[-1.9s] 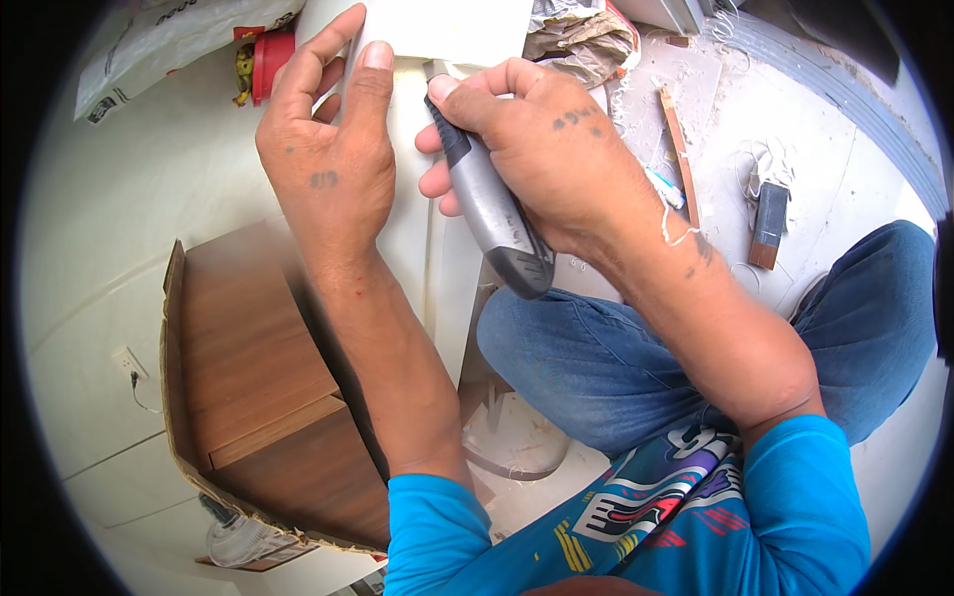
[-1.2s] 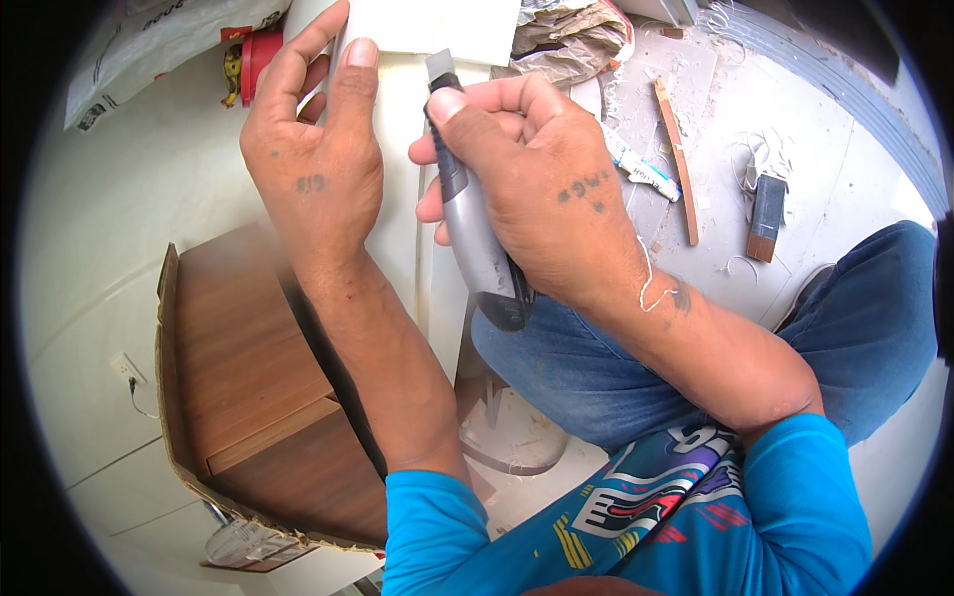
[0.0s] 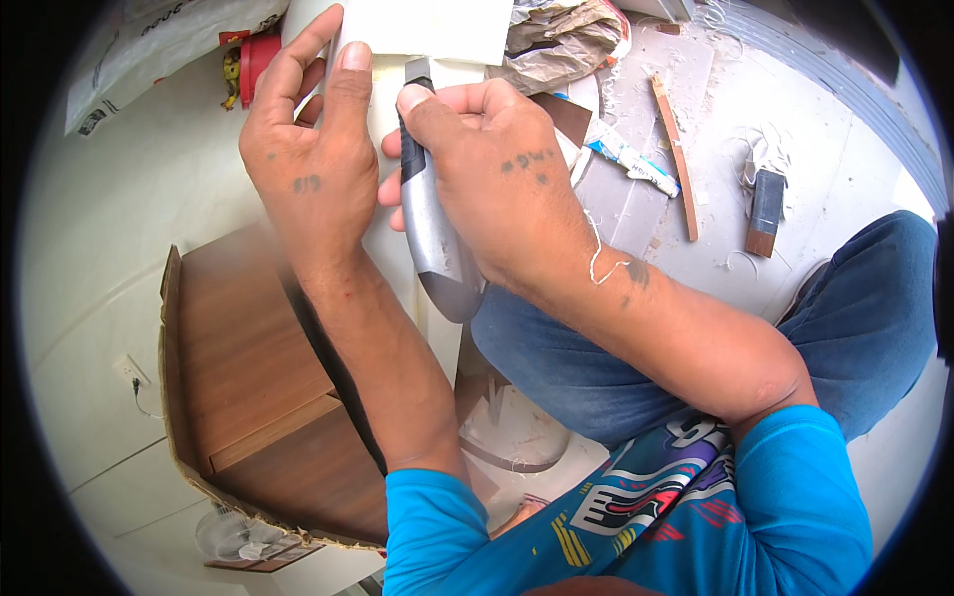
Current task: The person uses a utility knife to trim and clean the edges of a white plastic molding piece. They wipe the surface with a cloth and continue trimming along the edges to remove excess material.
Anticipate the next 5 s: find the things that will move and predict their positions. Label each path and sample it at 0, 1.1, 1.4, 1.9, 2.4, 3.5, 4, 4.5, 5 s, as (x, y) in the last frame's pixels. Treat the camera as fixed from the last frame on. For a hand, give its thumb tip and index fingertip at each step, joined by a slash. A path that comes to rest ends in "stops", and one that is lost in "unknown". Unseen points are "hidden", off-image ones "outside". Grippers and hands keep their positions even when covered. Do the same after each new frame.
gray and black utility knife: (428, 206) (545, 109) (559, 80) (626, 42) (678, 32) (666, 17) (670, 17) (678, 16) (713, 15)
left hand: (377, 18)/(349, 4) (421, 60)/(331, 4) (429, 63)/(334, 5) outside outside outside outside outside outside
right hand: (408, 91)/(424, 115) (525, 43)/(528, 54) (534, 32)/(545, 36) (601, 8)/(604, 11) outside/(640, 0) outside outside outside outside

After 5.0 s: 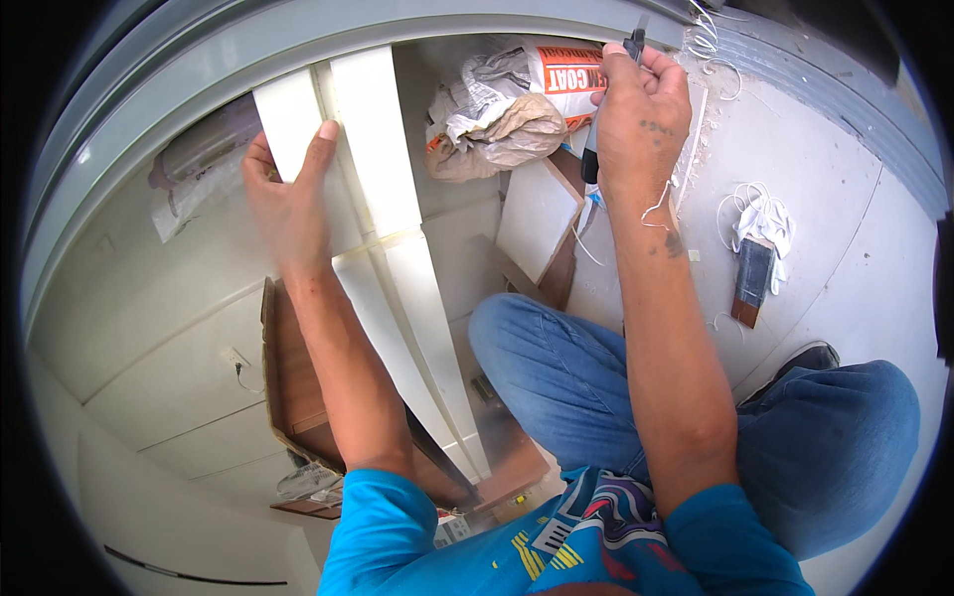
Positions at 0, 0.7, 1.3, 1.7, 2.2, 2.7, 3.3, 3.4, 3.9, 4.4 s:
gray and black utility knife: (604, 116) (817, 160) (826, 181) stops
white cloth rag: (765, 228) (765, 228) (649, 250) (681, 232) (576, 134) (392, 185) (358, 70) (348, 109) (361, 155) (371, 134)
left hand: (330, 124)/(275, 131) (566, 209)/(571, 197) (567, 197)/(558, 147) (622, 343)/(632, 306) (607, 271)/(614, 252) (440, 322)/(435, 309) (332, 276)/(313, 261) (332, 278)/(316, 264) (336, 278)/(326, 264) (335, 276)/(328, 260)
right hand: (613, 49)/(630, 52) (818, 147)/(833, 135) (670, 261)/(677, 256) (657, 151)/(669, 159) (549, 141)/(564, 110) (396, 215)/(377, 191) (340, 110)/(353, 90) (359, 165)/(373, 140) (370, 165)/(361, 152) (366, 155)/(353, 139)

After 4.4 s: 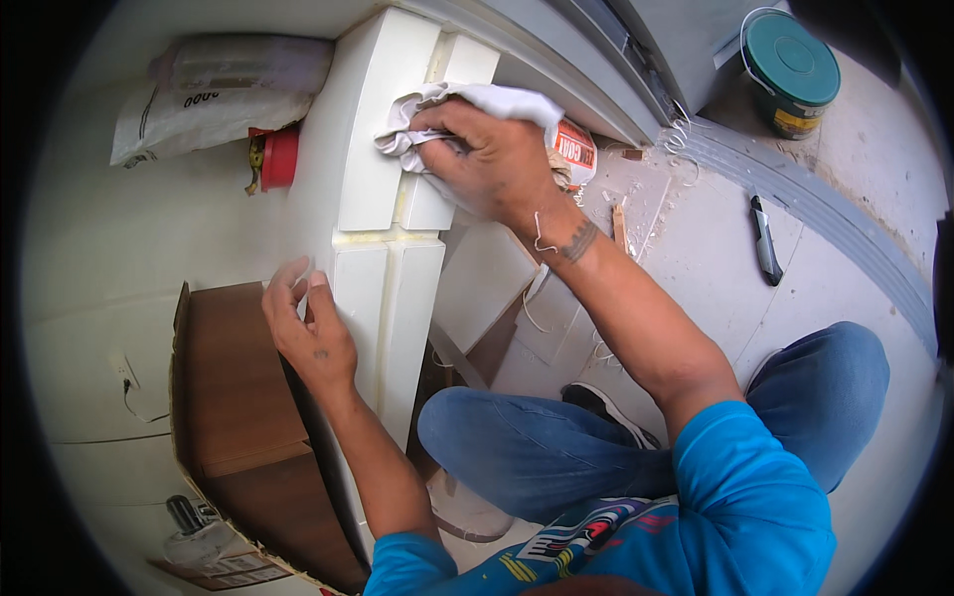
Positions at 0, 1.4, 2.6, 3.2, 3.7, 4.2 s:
white cloth rag: (455, 119) (482, 56) (477, 82) (468, 71) (471, 66) (476, 57)
right hand: (428, 141)/(420, 121) (439, 78)/(435, 56) (435, 105)/(427, 84) (433, 100)/(428, 80) (431, 97)/(425, 70) (434, 95)/(430, 65)

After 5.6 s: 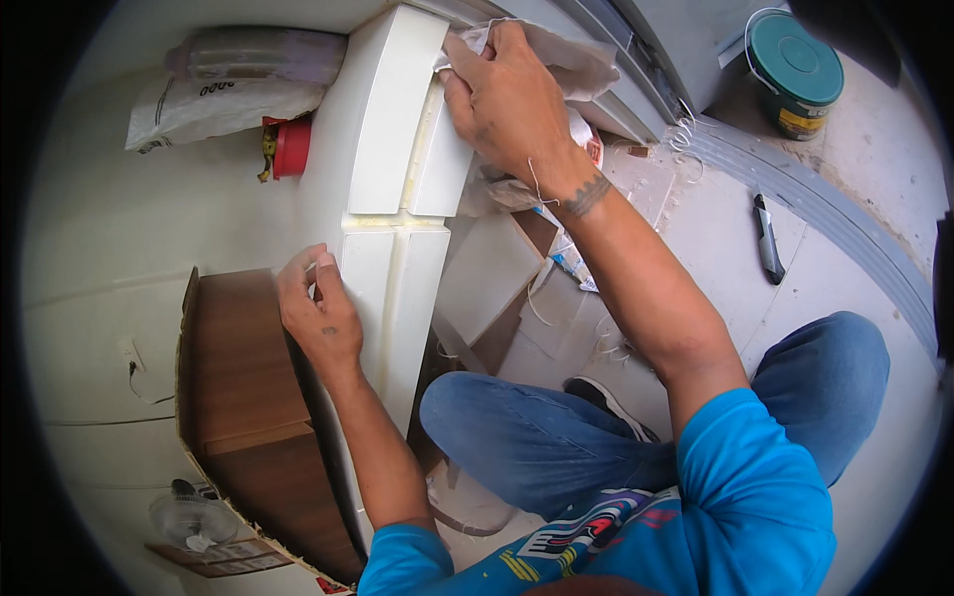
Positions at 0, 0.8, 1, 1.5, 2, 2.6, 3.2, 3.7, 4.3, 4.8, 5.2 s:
white cloth rag: (549, 60) (499, 188) (500, 51) (513, 60) (490, 166) (510, 71) (429, 242) (413, 267) (393, 316) (356, 296) (331, 283)
left hand: (323, 256)/(321, 249) (322, 251)/(321, 243) (322, 255)/(322, 248) (323, 258)/(321, 249) (322, 251)/(323, 242) (324, 253)/(325, 243) (373, 394)/(358, 369) (451, 441)/(486, 424) (412, 456)/(390, 437) (412, 495)/(402, 486) (431, 516)/(408, 504)
right hand: (452, 85)/(457, 49) (497, 86)/(518, 77) (483, 49)/(488, 36) (448, 120)/(451, 113) (500, 70)/(505, 62) (473, 92)/(459, 45) (432, 296)/(412, 270) (429, 298)/(396, 268) (396, 309)/(383, 268) (438, 462)/(420, 461) (338, 293)/(326, 272)

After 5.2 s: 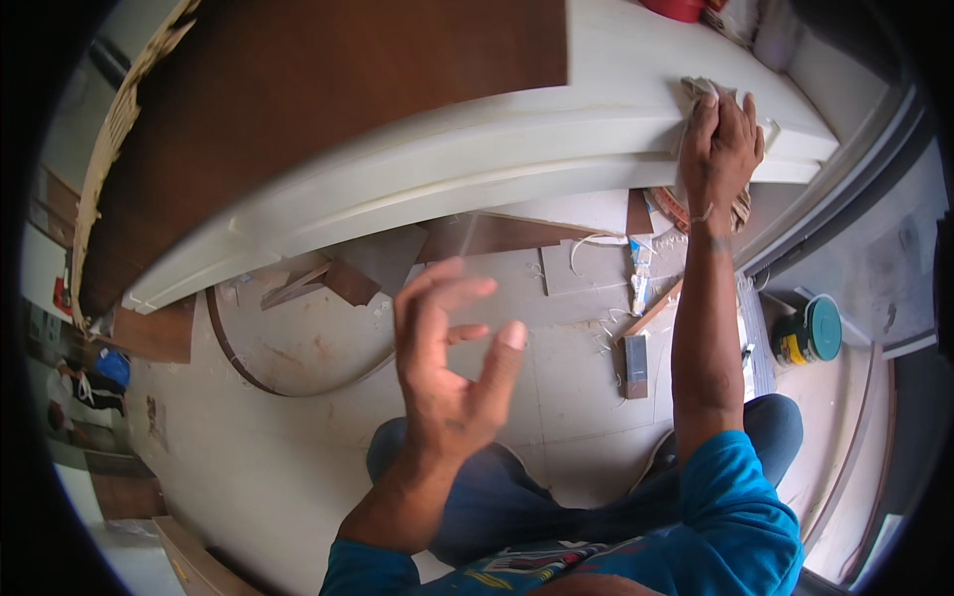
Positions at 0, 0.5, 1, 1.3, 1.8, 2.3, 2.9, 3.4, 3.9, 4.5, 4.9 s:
white cloth rag: (707, 95) (394, 136) (645, 191) (642, 185) (436, 188) (619, 175) (437, 202) (294, 338) (312, 186) (718, 123) (636, 112)
left hand: (515, 333)/(484, 288) (480, 339)/(454, 296) (535, 335)/(544, 296) (521, 323)/(506, 287) (504, 341)/(483, 293) (495, 327)/(470, 295) (446, 298)/(413, 265) (388, 294)/(383, 273) (347, 282)/(327, 263) (305, 305)/(300, 287) (266, 236)/(237, 226)
right hand: (706, 105)/(712, 90) (382, 184)/(383, 148) (681, 183)/(684, 174) (652, 161)/(662, 173) (365, 287)/(364, 263) (556, 254)/(550, 233) (436, 247)/(420, 212) (310, 342)/(303, 329) (353, 206)/(321, 176) (733, 137)/(739, 107) (651, 122)/(666, 90)

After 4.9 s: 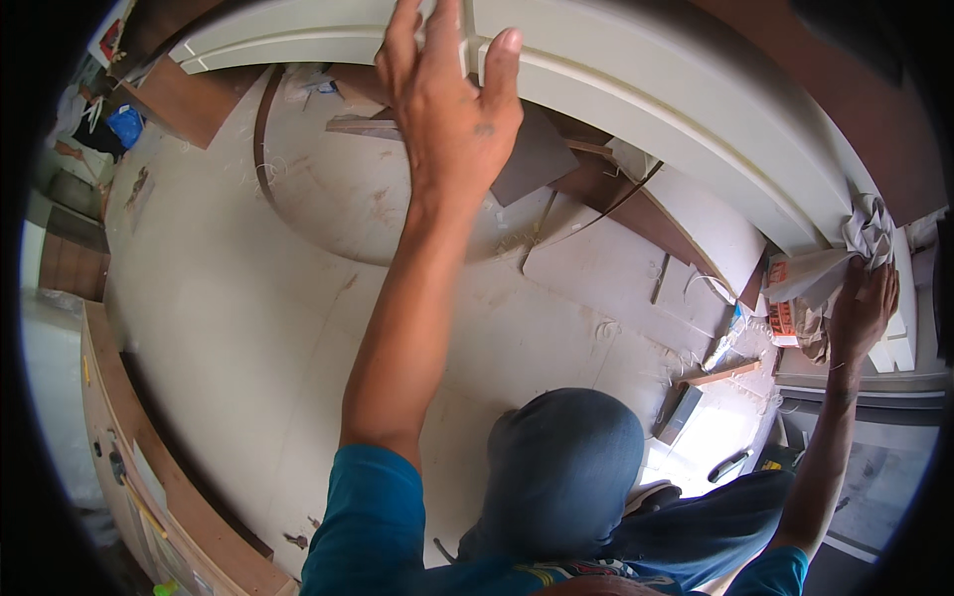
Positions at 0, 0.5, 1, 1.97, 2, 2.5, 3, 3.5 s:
white cloth rag: (853, 241) (833, 214) (767, 149) (788, 470) (780, 478) (843, 353) (599, 57) (651, 98)
left hand: (521, 35)/outside (582, 64)/(613, 27) (503, 42)/outside (523, 17)/(487, 23) (522, 18)/(486, 22) (492, 4)/(485, 0) (424, 129)/(422, 131) (377, 473)/(382, 456)
right hand: (858, 261)/(880, 250) (836, 236)/(857, 216) (777, 183)/(790, 127) (808, 462)/(806, 440) (804, 477)/(802, 456) (850, 399)/(864, 362) (612, 104)/(600, 73) (690, 119)/(673, 86)

